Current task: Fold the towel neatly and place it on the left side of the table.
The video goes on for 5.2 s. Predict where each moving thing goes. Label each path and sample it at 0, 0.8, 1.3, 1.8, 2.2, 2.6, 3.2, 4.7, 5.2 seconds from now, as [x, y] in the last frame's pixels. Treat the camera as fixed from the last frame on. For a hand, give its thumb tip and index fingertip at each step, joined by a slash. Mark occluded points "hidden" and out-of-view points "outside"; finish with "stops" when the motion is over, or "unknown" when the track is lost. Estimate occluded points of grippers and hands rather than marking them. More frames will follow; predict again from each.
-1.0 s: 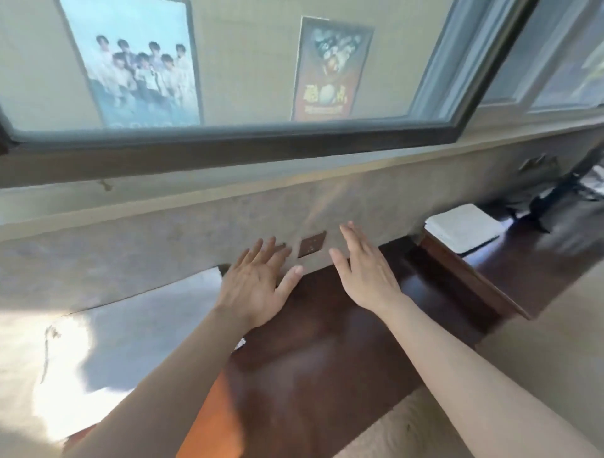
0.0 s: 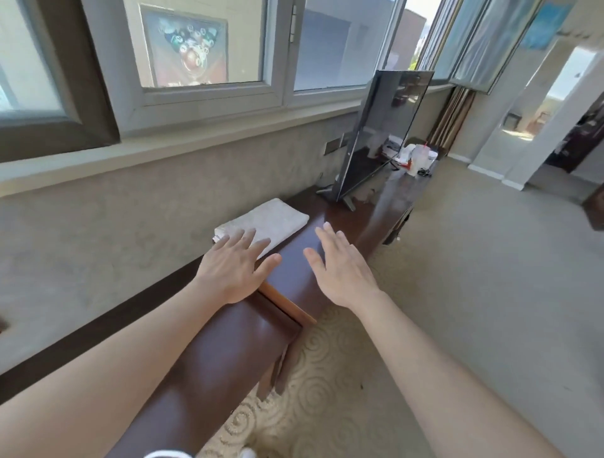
folded white towel: [264, 225] [264, 225] [264, 225] [263, 225] [261, 228] [230, 271] outside hidden outside
left hand: [277, 254]/[269, 236] [282, 222]/[267, 218] [287, 240]/[270, 230] [274, 247]/[263, 236] [265, 243]/[261, 234] [230, 271]/[219, 264] outside unknown
right hand: [309, 248]/[319, 226] [304, 213]/[303, 204] [288, 234]/[278, 217] [281, 228]/[270, 222] [283, 233]/[269, 223] [253, 250]/[243, 244] [54, 408]/[26, 411] outside outside

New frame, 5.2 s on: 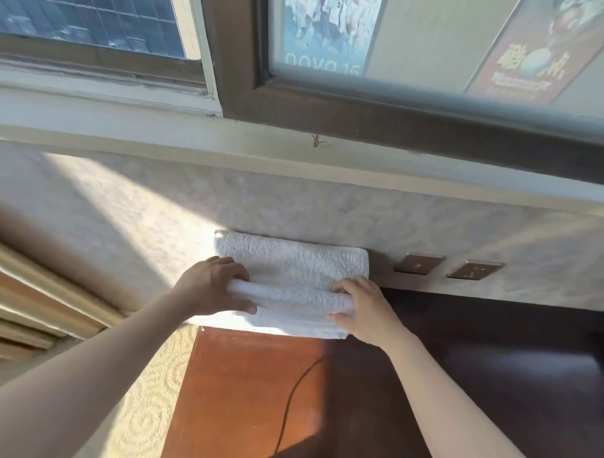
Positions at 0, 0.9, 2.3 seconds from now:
left hand: [256, 311]/[246, 284] [226, 244]/[216, 260] [250, 271]/[247, 247]
right hand: [329, 319]/[330, 296] [356, 257]/[364, 272] [326, 273]/[332, 250]

